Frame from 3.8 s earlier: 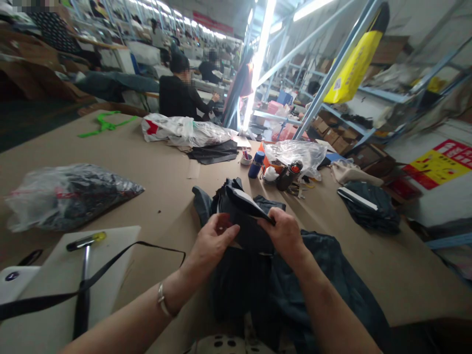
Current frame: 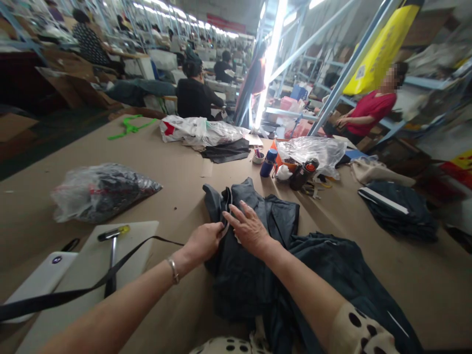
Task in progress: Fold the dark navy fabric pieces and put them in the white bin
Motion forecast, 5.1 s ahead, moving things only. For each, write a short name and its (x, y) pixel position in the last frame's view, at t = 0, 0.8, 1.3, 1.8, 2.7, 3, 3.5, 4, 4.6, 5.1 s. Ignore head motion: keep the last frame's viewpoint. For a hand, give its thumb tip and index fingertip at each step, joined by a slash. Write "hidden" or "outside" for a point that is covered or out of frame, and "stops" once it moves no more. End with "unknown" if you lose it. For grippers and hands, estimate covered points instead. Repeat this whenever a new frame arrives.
dark navy fabric piece: (247, 251) (233, 256) (245, 272) (260, 284) (345, 293) (365, 295) stops
dark navy fabric piece: hidden hidden hidden hidden (281, 223) (281, 223) (294, 229) (308, 252) (275, 259) (272, 283)
left hand: (223, 231)/(223, 236) (234, 237)/(238, 235) (234, 273)/(245, 260) (230, 237)/(232, 244) (274, 236)/(272, 231) (282, 237)/(279, 234) (276, 228)/(273, 230) (260, 235)/(265, 243) (270, 234)/(267, 228) (263, 232)/(254, 207)
right hand: (237, 228)/(224, 215) (235, 263)/(241, 260) (277, 245)/(258, 252) (284, 281)/(286, 284) unknown

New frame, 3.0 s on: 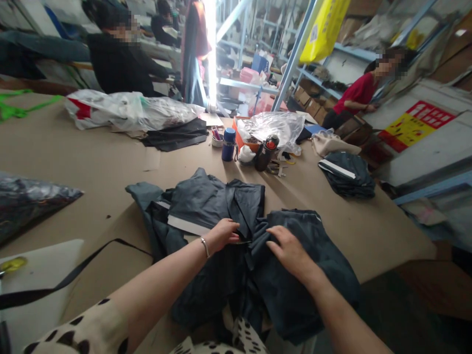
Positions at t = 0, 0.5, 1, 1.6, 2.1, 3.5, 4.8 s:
dark navy fabric piece: (243, 211) (252, 217) (253, 250) (209, 272) (197, 319) (170, 314) outside
left hand: (243, 227)/(240, 223) (232, 220)/(230, 222) (209, 234)/(221, 240) (211, 236)/(211, 227) (192, 239)/(174, 209) (155, 322)/(180, 293) (229, 255)/(233, 245)
right hand: (270, 241)/(267, 231) (258, 211)/(253, 206) (279, 243)/(261, 241) (223, 267)/(226, 235) (234, 236)/(223, 236) (254, 236)/(225, 240) (290, 275)/(277, 271)

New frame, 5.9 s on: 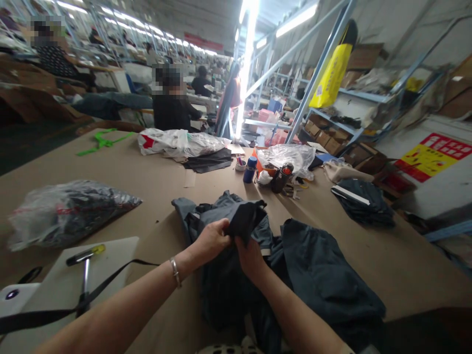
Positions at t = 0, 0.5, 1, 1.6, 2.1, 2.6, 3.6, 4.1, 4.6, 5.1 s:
dark navy fabric piece: (240, 246) (250, 268) (212, 277) (231, 255) (327, 271) (327, 271) (327, 271) (327, 271) hidden hidden
dark navy fabric piece: hidden hidden hidden hidden (244, 231) (248, 240) (242, 282) (246, 277) (287, 265) (324, 281)
left hand: (232, 238)/(235, 236) (226, 280)/(243, 263) (212, 229)/(216, 230) (249, 215)/(244, 222) (242, 249)/(245, 244) (240, 242)/(238, 248) (202, 232)/(208, 229) (218, 213)/(221, 218) (244, 211)/(244, 207) (228, 247)/(230, 245)
right hand: (234, 237)/(231, 231) (263, 234)/(253, 232) (242, 260)/(243, 263) (262, 233)/(259, 238) (362, 253)/(365, 243) (255, 243)/(248, 241) unknown

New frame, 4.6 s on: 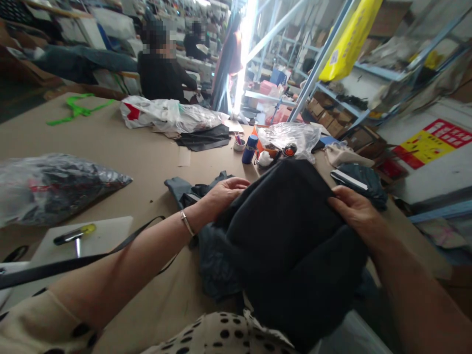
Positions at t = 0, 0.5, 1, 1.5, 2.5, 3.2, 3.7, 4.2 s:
dark navy fabric piece: (291, 251) (320, 258) (326, 267) stops
dark navy fabric piece: hidden (236, 224) (236, 224) (239, 239) (213, 246) (215, 247) (216, 260) (227, 259)
left hand: (246, 195)/(246, 190) (226, 230)/(229, 228) (241, 241)/(245, 245) (234, 246)/(234, 250) (230, 246)/(235, 239) (216, 258)/(222, 247) (221, 262)/(226, 251) (226, 261)/(230, 251)
right hand: (328, 203)/(325, 203) (296, 271)/(300, 252) (294, 262)/(293, 257) (258, 233)/(251, 234) (236, 242)/(238, 233) (242, 231)/(239, 226) (223, 258)/(223, 247) (229, 249)/(229, 235)

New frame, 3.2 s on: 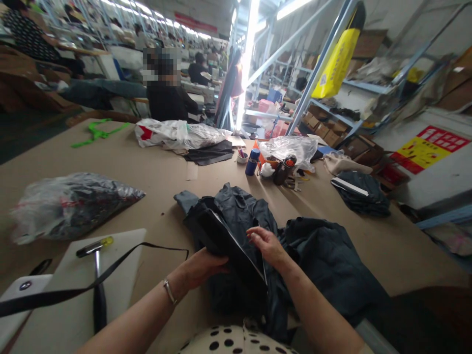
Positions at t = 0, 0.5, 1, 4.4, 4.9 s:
dark navy fabric piece: (229, 251) (230, 263) (241, 263) (271, 250) (323, 259)
left hand: (229, 261)/(234, 252) (234, 265)/(237, 256) (239, 264)/(241, 256) unknown
right hand: (252, 236)/(248, 232) (236, 262)/(235, 252) (240, 254)/(239, 241) (295, 223)/(286, 220) (325, 241)/(320, 240)

